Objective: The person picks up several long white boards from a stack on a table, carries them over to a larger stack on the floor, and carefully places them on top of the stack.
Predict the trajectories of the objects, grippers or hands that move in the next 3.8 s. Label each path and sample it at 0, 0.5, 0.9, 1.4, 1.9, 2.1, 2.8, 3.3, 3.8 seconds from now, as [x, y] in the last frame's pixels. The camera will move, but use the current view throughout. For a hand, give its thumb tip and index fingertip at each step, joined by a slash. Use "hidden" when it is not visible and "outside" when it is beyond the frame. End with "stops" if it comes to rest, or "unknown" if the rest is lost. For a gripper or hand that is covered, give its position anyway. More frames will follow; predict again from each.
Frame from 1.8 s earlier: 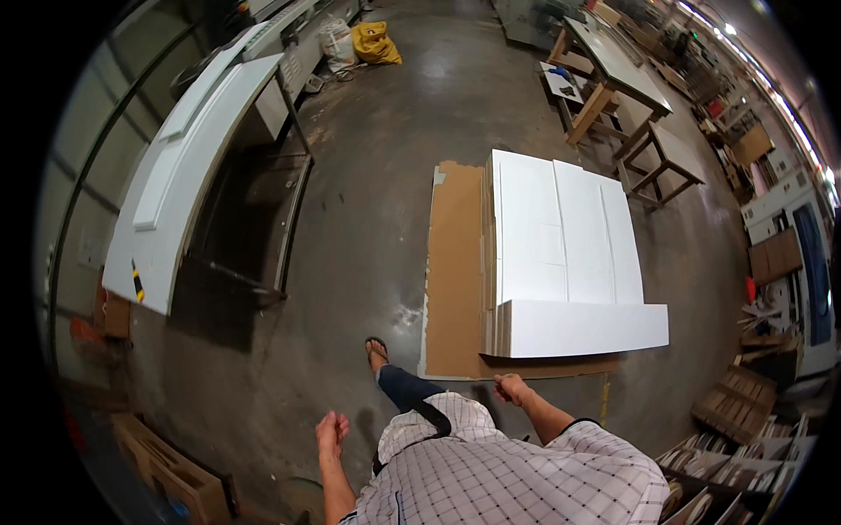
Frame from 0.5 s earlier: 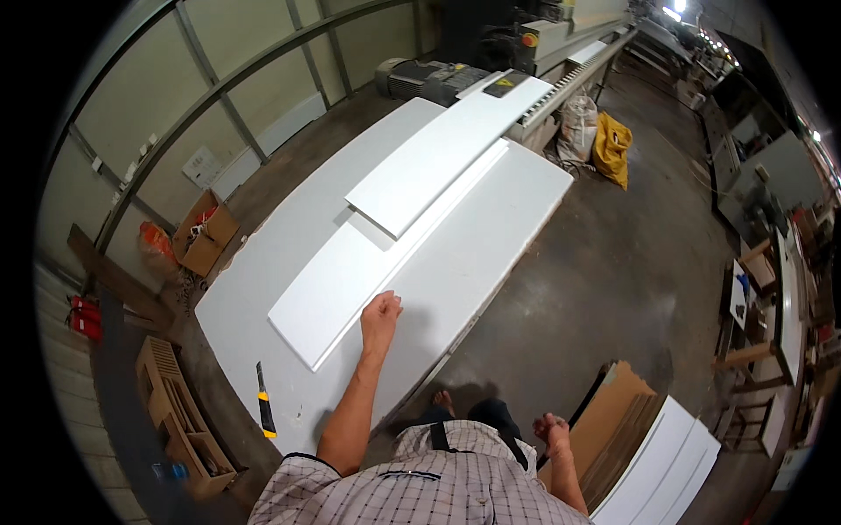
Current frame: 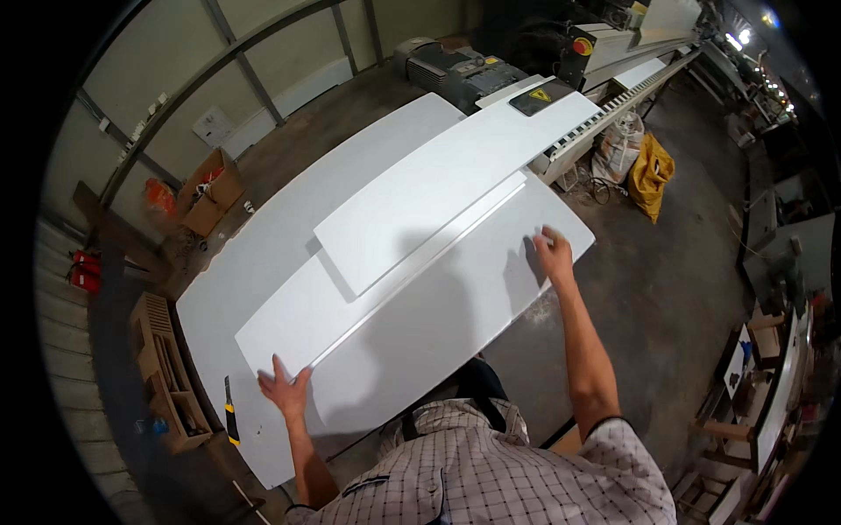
stack of long white boards: [368, 282] [392, 294] [399, 287] [409, 297] [409, 297] [409, 297] [395, 293] [392, 297] [388, 292]
long white board: [447, 181] [447, 181] [447, 181] [424, 197] [393, 258] [391, 266] [388, 275] [373, 282] [332, 297]
long white board: [640, 74] [640, 74] [640, 74] [640, 74] [640, 74] [640, 74] [640, 74] [640, 74] [440, 174]
left hand: [308, 371]/[272, 359] [287, 390]/[257, 380] [295, 400]/[264, 388] [314, 311]/[303, 311] [256, 384]/[269, 397] [254, 387]/[264, 400] [300, 410]/[258, 387] [297, 408]/[258, 389] [370, 278]/[371, 280]
right hand: [537, 240]/[546, 230] [503, 197]/[515, 180] [523, 203]/[524, 189] [481, 179]/[479, 185] [416, 272]/[415, 276] [417, 279]/[412, 288] [518, 208]/[533, 185] [516, 198]/[526, 180] [502, 169]/[498, 178]

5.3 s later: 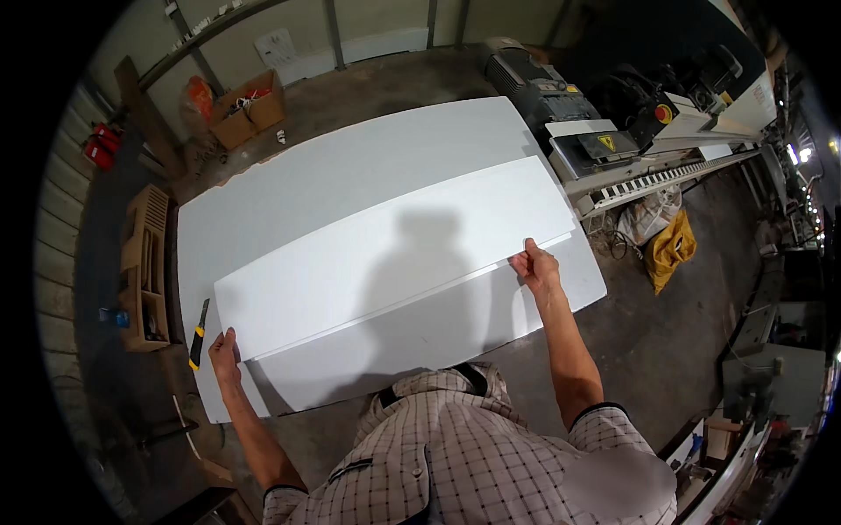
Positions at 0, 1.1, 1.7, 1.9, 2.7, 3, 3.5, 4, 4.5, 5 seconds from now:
yellow and black utility knife: [198, 337] [229, 395] [396, 405] [399, 440] [356, 417] [446, 419] [536, 361] [547, 363] [544, 361] [539, 364]
long white board: [398, 256] [374, 295] [387, 351] [387, 382] [340, 353] [364, 342] [372, 340] stops
left hand: [227, 331]/[229, 346] [223, 381]/[226, 380] [377, 380]/[378, 382] [380, 417]/[382, 419] [343, 397]/[351, 400] [423, 416]/[424, 410] [535, 359]/[516, 360] [541, 351]/[523, 359] [540, 350]/[524, 357] [534, 352]/[517, 360]
right hand: [527, 241]/[520, 249] [566, 267]/[563, 262] [560, 297]/[553, 289] [557, 328]/[550, 323] [514, 321]/[501, 307] [475, 318]/[449, 302] [469, 334]/[445, 316] stops

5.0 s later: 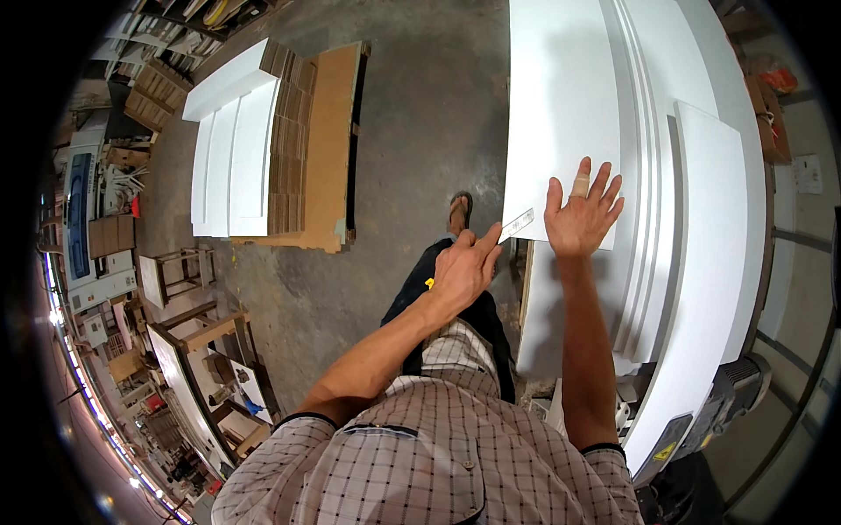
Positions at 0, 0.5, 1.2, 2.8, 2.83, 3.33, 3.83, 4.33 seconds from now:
yellow and black utility knife: [489, 241] [493, 184] [505, 41] [489, 150] [484, 181] [493, 25] [464, 279] [498, 72]
long white board: [564, 105] [564, 105] [564, 105] [564, 105] [564, 105] [564, 105] [564, 105] [563, 84]
left hand: [497, 251]/[497, 226] [504, 192]/[503, 171] [506, 49]/[504, 40] [496, 160]/[523, 148] [495, 194]/[521, 182] [502, 34]/[514, 21] [477, 290]/[500, 282] [533, 61]/[523, 65]
right hand: [559, 183]/[591, 164] [558, 186]/[592, 165] [558, 202]/[590, 175] [562, 205]/[593, 179] [563, 203]/[593, 177] [566, 197]/[593, 172] [572, 205]/[600, 179] [519, 244]/[569, 257]

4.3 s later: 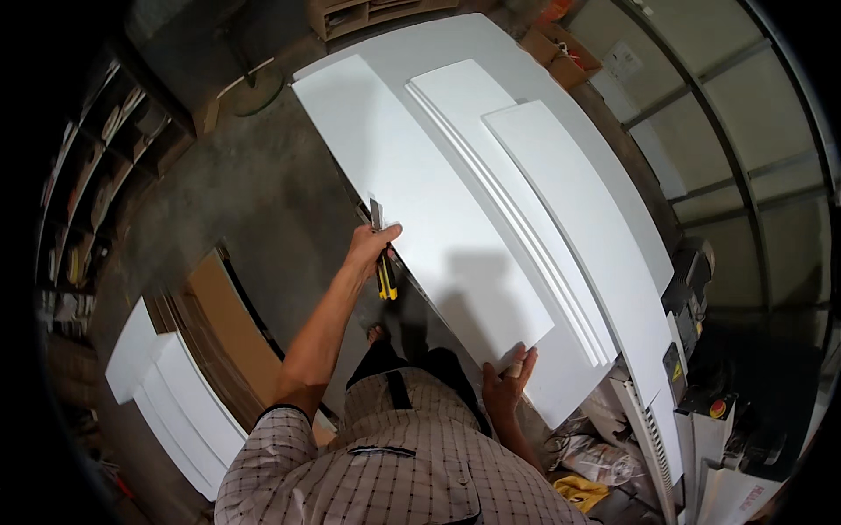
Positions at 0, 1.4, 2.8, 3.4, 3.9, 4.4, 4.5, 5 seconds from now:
yellow and black utility knife: [382, 259] [482, 220] [510, 64] stops
stack of long white boards: [513, 190] [513, 190] [466, 213] [417, 235] [426, 236] [417, 253] [412, 263] [419, 261]
long white board: [420, 210] [557, 218] [464, 203] [426, 217] [435, 192] [415, 185] [407, 194] [432, 242]
long white board: [598, 243] [598, 243] [620, 270] [616, 279] [603, 262] [572, 201] [563, 201] [535, 188]
left hand: [401, 229]/[393, 235] [509, 207]/[503, 213] [560, 220]/[580, 235] [456, 52]/[450, 40] [451, 54]/[446, 60] [416, 75]/[418, 79] [403, 80]/[408, 83] [393, 84]/[394, 86]
right hand: [489, 367]/[525, 348] [600, 358]/[606, 370] [472, 372]/[490, 407] [559, 371]/[571, 394] [604, 310]/[597, 309] [555, 228]/[546, 222] [542, 219]/[533, 216] [550, 412]/[542, 432]

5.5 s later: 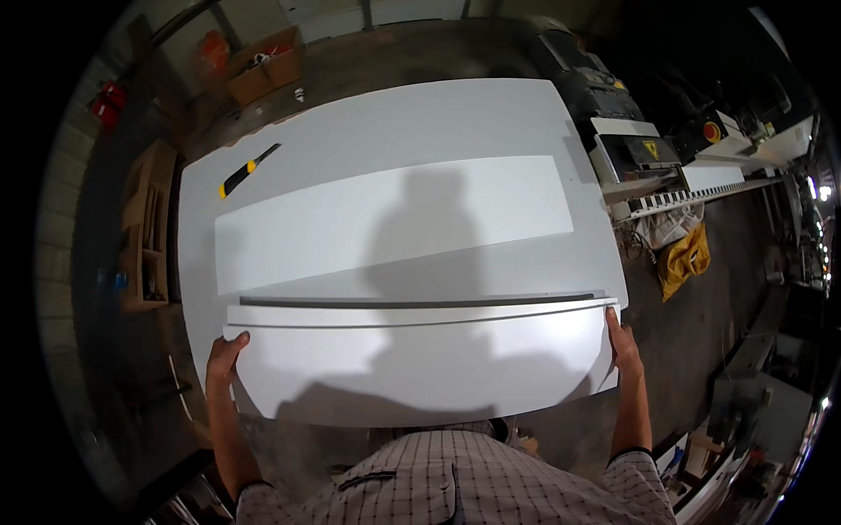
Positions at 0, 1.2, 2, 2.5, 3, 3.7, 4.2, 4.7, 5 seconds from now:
stack of long white boards: [427, 362] [440, 314] [419, 309] [349, 343] [333, 331] [395, 358] [385, 486] [301, 521] outside
left hand: [245, 335]/[247, 331] [164, 354]/[171, 334] [174, 358]/[182, 343] [184, 363]/[191, 348] [185, 376]/[197, 337] [178, 325]/[191, 310] [434, 317]/[426, 312] [433, 505]/[424, 477] [379, 521]/[369, 507]
right hand: [610, 310]/[603, 326] [647, 271]/[623, 241] [632, 247]/[623, 229] [656, 245]/[640, 228] [642, 227]/[630, 214] [652, 361]/[646, 350] outside outside outside

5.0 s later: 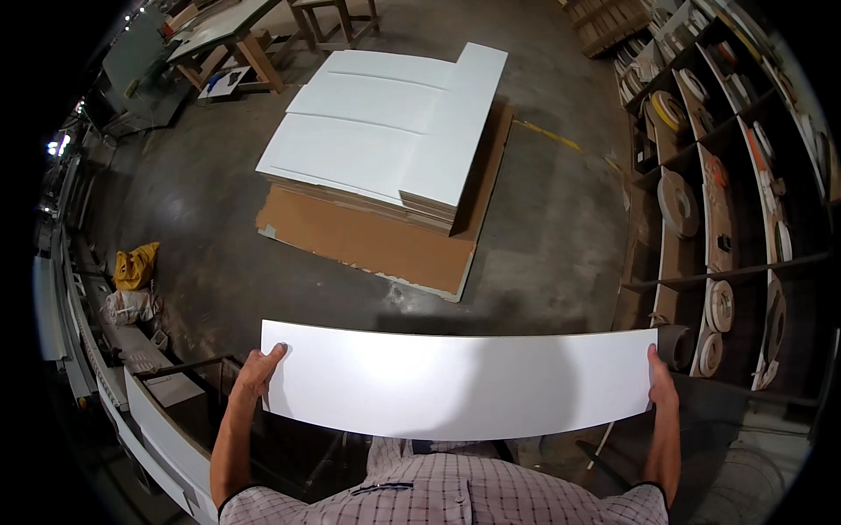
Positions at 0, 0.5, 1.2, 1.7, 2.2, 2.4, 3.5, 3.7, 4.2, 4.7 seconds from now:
stack of long white boards: [460, 383] [535, 258] [505, 124] [465, 128] [468, 131] [466, 132] [469, 108] [469, 103] [468, 97] [471, 84]
left hand: [280, 344]/[281, 366] [356, 299]/[359, 314] [423, 225]/[424, 239] [419, 195]/[422, 216] [424, 189]/[428, 212] [423, 190]/[428, 213] [473, 60]/[459, 75] [478, 62]/[466, 77] [476, 64]/[464, 78] [467, 61]/[457, 75]
right hand: [653, 345]/[639, 351] [670, 194]/[661, 209] [551, 29]/[556, 44] [494, 29]/[496, 43] [490, 33]/[495, 45] [488, 34]/[492, 46] [509, 56]/[501, 66] [512, 57]/[505, 68] [512, 61]/[508, 73] [505, 63]/[501, 72]

